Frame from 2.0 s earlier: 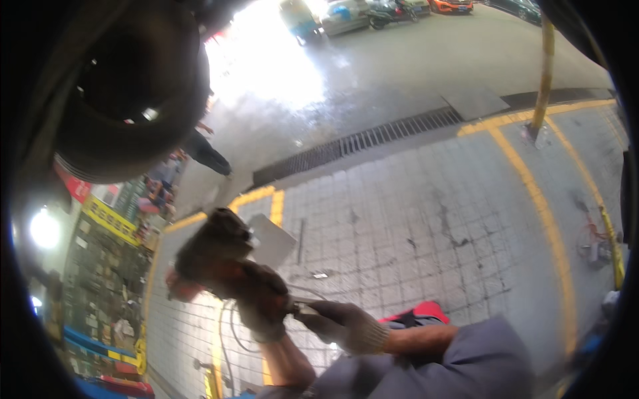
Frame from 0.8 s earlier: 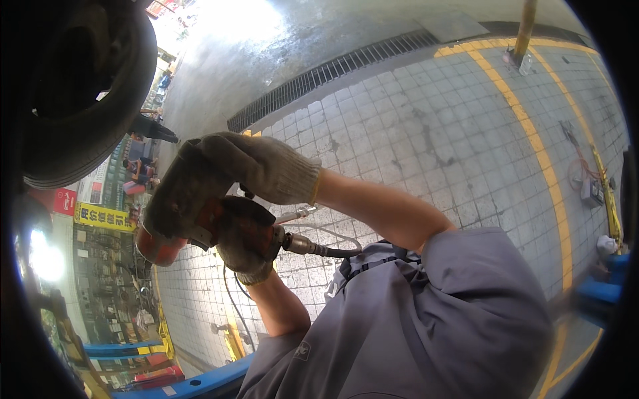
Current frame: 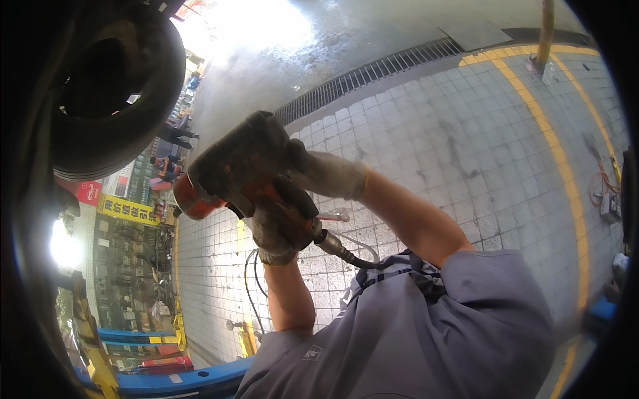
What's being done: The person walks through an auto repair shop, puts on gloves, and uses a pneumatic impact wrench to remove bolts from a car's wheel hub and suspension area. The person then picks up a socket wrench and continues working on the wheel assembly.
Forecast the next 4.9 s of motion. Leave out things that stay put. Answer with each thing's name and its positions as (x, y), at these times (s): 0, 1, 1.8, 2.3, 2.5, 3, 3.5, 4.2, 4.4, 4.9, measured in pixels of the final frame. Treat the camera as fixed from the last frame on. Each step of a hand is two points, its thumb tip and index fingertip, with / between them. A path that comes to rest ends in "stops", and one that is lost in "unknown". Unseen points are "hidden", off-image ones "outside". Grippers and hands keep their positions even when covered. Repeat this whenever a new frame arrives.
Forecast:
orange and black pneumatic impact wrench: (245, 175) (370, 143) (376, 152) (337, 107) (319, 100) (304, 97) (309, 92) (301, 93) (299, 95) (315, 94)
black air hose: (361, 261) (290, 251) (301, 301) (312, 297) (299, 292) (307, 304) (301, 294) (305, 301) (308, 302) (319, 290)
long steel socket extension bar: hidden (207, 153) (244, 56) (243, 2) outside outside outside outside outside outside
left hand: (251, 211)/(277, 175) (130, 147)/(142, 147) (144, 11)/(158, 21) outside outside outside outside outside unknown
right hand: (277, 161)/(259, 171) (355, 165)/(328, 150) (363, 172)/(340, 171) (324, 116)/(303, 119) (311, 112)/(285, 113) (300, 107)/(279, 110) (303, 105)/(287, 109) (300, 110)/(287, 113) (300, 112)/(287, 117) (311, 113)/(302, 118)

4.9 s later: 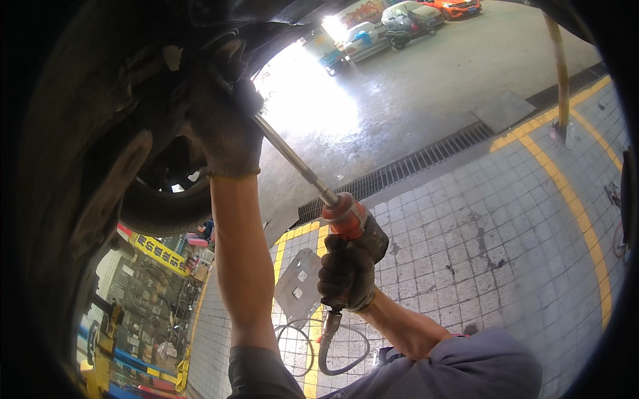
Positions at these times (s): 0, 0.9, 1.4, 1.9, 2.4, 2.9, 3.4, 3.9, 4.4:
orange and black pneumatic impact wrench: (353, 230) (370, 207) (351, 195) (352, 189) (356, 192) (381, 204) (491, 220) (565, 194) (560, 150)
black air hose: (337, 371) (351, 337) (322, 308) (325, 303) (322, 306) (348, 295) (407, 326) (470, 326) (466, 275)
long steel socket extension bar: (278, 142) (309, 126) (290, 114) (293, 113) (292, 113) (325, 122) (482, 99) (565, 60) (549, 34)
left hand: (205, 73)/(229, 54) (253, 78)/(270, 70) (236, 72)/(260, 58) (240, 68)/(263, 62) (227, 53)/(240, 56) (265, 60)/(281, 49) (444, 0)/outside outside unknown
right hand: (349, 245)/(342, 249) (363, 215)/(351, 219) (342, 202)/(320, 200) (347, 203)/(335, 203) (348, 205)/(339, 204) (372, 211)/(360, 208) (483, 225)/(470, 217) (556, 193)/(549, 194) (549, 145)/(545, 154)

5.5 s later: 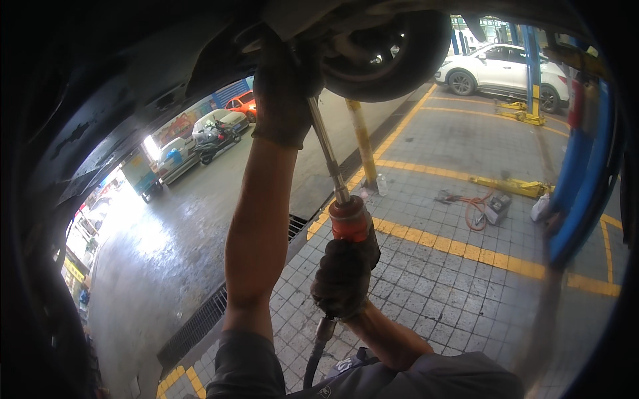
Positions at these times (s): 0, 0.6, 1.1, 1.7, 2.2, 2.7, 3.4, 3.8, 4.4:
orange and black pneumatic impact wrench: (351, 234) (352, 241) (336, 245) (316, 218) (310, 215) (315, 220) (337, 259) (333, 320) outside
black air hose: (312, 369) (322, 372) (317, 373) (299, 354) (289, 344) (285, 345) (302, 387) outside outside
long steel socket extension bar: (319, 130) (323, 138) (292, 150) (280, 135) (279, 129) (285, 130) (267, 191) (220, 307) outside
left hand: (270, 38)/(296, 41) (276, 39)/(303, 45) (265, 72)/(270, 65) (256, 70)/(276, 66) (270, 74)/(281, 65) (272, 77)/(271, 60) (179, 118)/(185, 118) (162, 276)/(162, 283) outside
right hand: (354, 240)/(349, 252) (356, 249)/(352, 259) (341, 253)/(335, 260) (331, 215)/(323, 230) (314, 219)/(310, 234) (314, 225)/(314, 241) (325, 268)/(308, 266) (320, 350)/(310, 343) outside

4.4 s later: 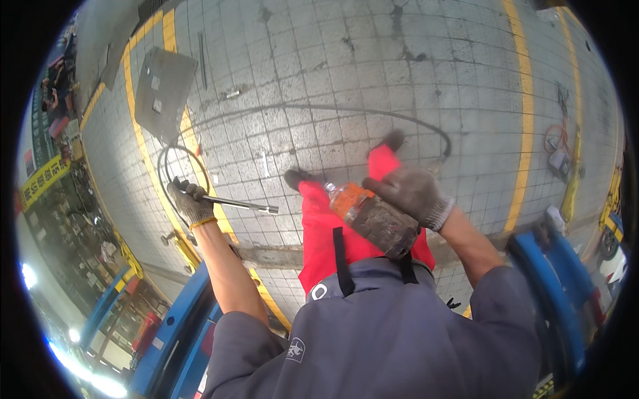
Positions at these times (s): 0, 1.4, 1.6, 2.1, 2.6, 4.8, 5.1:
orange and black pneumatic impact wrench: (371, 217) (317, 143) (314, 130) (315, 121) stops
black air hose: (290, 106) (263, 105) (265, 105) (195, 127) stops
long steel socket extension bar: (232, 202) (259, 175) (261, 177) stops
left hand: (171, 179)/(180, 176) (262, 162)/(257, 156) (268, 176)/(259, 171) (340, 259)/(339, 259) (346, 273)/(351, 271) (172, 252)/(175, 251) (181, 252)/(185, 251)
right hand: (382, 195)/(367, 179) (332, 143)/(324, 133) (329, 130)/(321, 123) (348, 130)/(342, 119) (291, 181)/(297, 169) (146, 184)/(152, 177) (172, 172)/(180, 163)

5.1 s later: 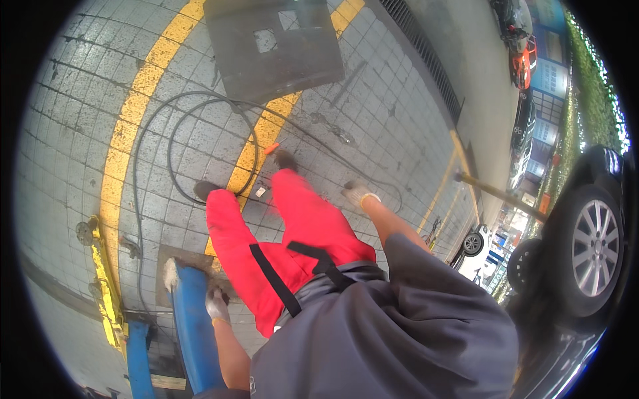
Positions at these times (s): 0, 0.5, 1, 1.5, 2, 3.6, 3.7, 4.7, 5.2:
orange-handled screwdriver: (274, 148) (274, 148) (274, 148) (274, 147) (309, 156) hidden hidden hidden hidden
short chrome socket: (343, 136) (343, 136) (336, 132) (281, 143) hidden hidden hidden hidden hidden
left hand: (217, 287)/(220, 285) (250, 217)/(245, 216) (230, 159)/(224, 158) (226, 161)/(222, 160) (271, 297)/(271, 297) unknown
right hand: (344, 191)/(345, 186) (346, 152)/(348, 150) (338, 136)/(341, 131) (272, 146)/(280, 149) (310, 148)/(314, 149) unknown

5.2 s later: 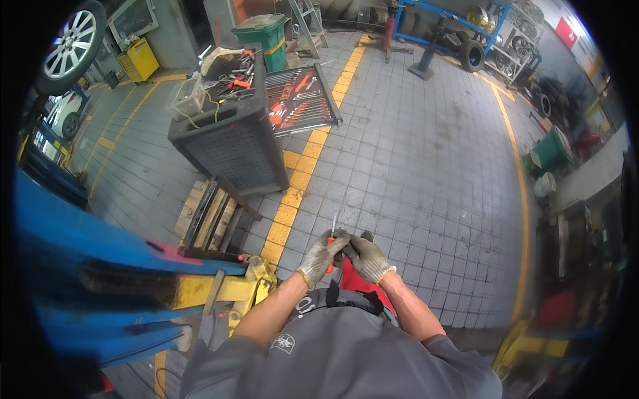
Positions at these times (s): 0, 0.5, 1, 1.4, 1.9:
orange-handled screwdriver: (332, 242) (338, 150) (285, 117) (272, 113) (306, 110)
short chrome socket: (341, 239) (354, 139) (368, 94) (362, 74) (321, 51)
tool cart drawer with ratchet handles: hidden (259, 103) (259, 103) (261, 98) (273, 98)
left hand: (346, 237)/(346, 236) (337, 134)/(343, 141) (268, 111)/(273, 109) (256, 114)/(258, 111) (291, 109)/(284, 111)
right hand: (343, 246)/(343, 239) (351, 138)/(348, 138) (360, 81)/(358, 83) (353, 65)/(351, 68) (314, 44)/(313, 50)

